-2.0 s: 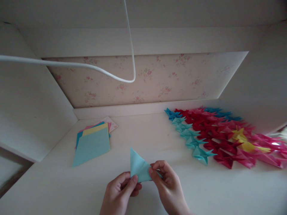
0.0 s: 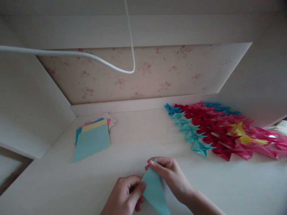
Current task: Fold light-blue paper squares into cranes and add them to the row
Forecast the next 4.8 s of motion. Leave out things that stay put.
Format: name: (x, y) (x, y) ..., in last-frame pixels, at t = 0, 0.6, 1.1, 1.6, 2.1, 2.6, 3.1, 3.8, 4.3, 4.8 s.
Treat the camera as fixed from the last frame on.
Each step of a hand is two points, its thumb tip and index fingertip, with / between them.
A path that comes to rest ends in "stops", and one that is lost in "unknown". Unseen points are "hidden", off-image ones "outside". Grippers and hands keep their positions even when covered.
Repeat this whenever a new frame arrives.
light-blue folded paper: (154, 188) (141, 167) (142, 166) (146, 164) (146, 171) (146, 171) (145, 172) (143, 167) (148, 171) (149, 182)
left hand: (149, 181)/(145, 199) (137, 167)/(137, 179) (139, 170)/(140, 174) (144, 184)/(143, 172) (147, 183)/(146, 172) (147, 183)/(146, 168) (145, 181)/(147, 171) (144, 177)/(142, 163) (148, 187)/(145, 168) (140, 166)/(143, 168)
right hand: (149, 162)/(147, 173) (148, 162)/(141, 172) (146, 169)/(142, 162) (147, 167)/(143, 174) (145, 173)/(139, 166) (145, 174)/(141, 163) (146, 171)/(141, 161) (147, 174)/(146, 157) (152, 173)/(149, 156) (150, 176)/(147, 171)

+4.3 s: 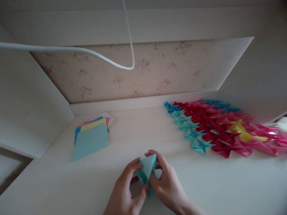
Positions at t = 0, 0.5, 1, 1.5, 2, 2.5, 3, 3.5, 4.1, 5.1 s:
light-blue folded paper: (147, 169) (148, 180) (147, 186) (143, 184) (143, 174) (140, 181) (141, 186) (142, 195) (132, 182) (135, 183)
left hand: (146, 185)/(144, 166) (138, 165)/(141, 166) (142, 171)/(144, 172) (136, 167)/(137, 165) (139, 167)/(143, 167) (138, 168)/(134, 180) (136, 168)/(137, 178) (139, 170)/(138, 184) (129, 160)/(128, 172) (132, 165)/(137, 160)
right hand: (151, 171)/(147, 154) (149, 174)/(146, 169) (150, 180)/(143, 172) (146, 160)/(141, 161) (147, 160)/(141, 164) (143, 167)/(141, 173) (142, 170)/(143, 184) (140, 172)/(149, 190) (146, 164)/(144, 171) (147, 168)/(144, 174)

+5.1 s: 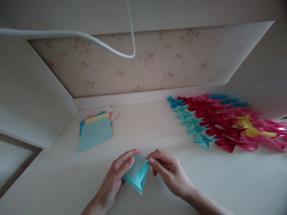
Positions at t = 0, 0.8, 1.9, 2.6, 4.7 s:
light-blue folded paper: (138, 173) (138, 168) (140, 172) (144, 166) (148, 158)
left hand: (135, 156)/(140, 152) (143, 172)/(145, 160) (142, 167)/(146, 162) (138, 162)/(146, 161) unknown
right hand: (149, 160)/(146, 164) (150, 161)/(146, 162) (148, 163)/(144, 163) (150, 154)/(145, 158) (154, 150)/(151, 157)

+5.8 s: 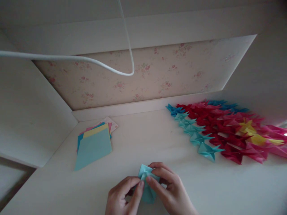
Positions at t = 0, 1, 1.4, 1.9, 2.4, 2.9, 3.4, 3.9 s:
light-blue folded paper: (148, 183) (146, 190) (146, 193) (144, 197) (142, 191) (142, 195) (145, 187) (145, 185)
left hand: (145, 184)/(147, 186) (144, 181)/(149, 176) (144, 182)/(150, 180) (143, 181)/(149, 186) (139, 179)/(142, 178) (138, 175)/(141, 172) (148, 187)/(147, 174) (150, 190)/(152, 197)
right hand: (148, 176)/(147, 183) (148, 179)/(141, 188) (147, 180)/(143, 193) (146, 185)/(142, 198) (145, 184)/(142, 191) (146, 179)/(145, 188) (148, 175)/(147, 182) (151, 176)/(149, 187)

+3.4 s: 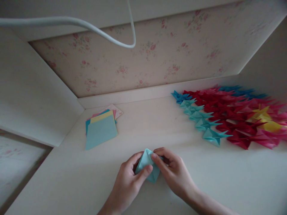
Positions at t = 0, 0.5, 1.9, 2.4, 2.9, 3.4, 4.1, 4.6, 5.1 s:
light-blue folded paper: (149, 164) (149, 163) (153, 164) (154, 163) (154, 163) (154, 162) (153, 166) (151, 171) (149, 173)
left hand: (151, 165)/(151, 154) (153, 166)/(155, 173) (148, 160)/(151, 165) (147, 160)/(148, 167) (146, 160)/(142, 169) (146, 160)/(147, 158) (148, 161)/(147, 153) (153, 165)/(153, 163) (153, 164)/(153, 166)
right hand: (152, 155)/(151, 160) (155, 156)/(153, 165) (157, 152)/(154, 156) (157, 151)/(156, 157) (156, 151)/(156, 153) (156, 151)/(155, 152) (154, 153)/(156, 149) (151, 157)/(154, 154) (148, 164)/(151, 154)

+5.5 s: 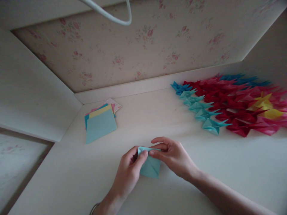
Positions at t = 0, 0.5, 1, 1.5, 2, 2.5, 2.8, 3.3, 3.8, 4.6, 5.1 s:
light-blue folded paper: (149, 162) (147, 168) (142, 166) (147, 151) (149, 159) (152, 163) (150, 159) (148, 164) (150, 158) (152, 161) (152, 157)
left hand: (148, 151)/(149, 156) (144, 149)/(144, 153) (143, 147)/(143, 149) (141, 149)/(150, 150) (145, 156)/(150, 154) (146, 159)/(152, 157) (146, 156)/(151, 151) (149, 158)/(150, 160) (147, 157)/(151, 150) (143, 162)/(151, 162) (143, 160)/(153, 163)
right hand: (149, 152)/(150, 144) (149, 149)/(149, 152) (151, 169)/(143, 148) (153, 150)/(155, 161) (158, 152)/(154, 152) (160, 154)/(154, 154) (158, 154)/(150, 147) (152, 157)/(147, 163) (156, 151)/(151, 150) (158, 151)/(156, 154) (152, 151)/(150, 145)

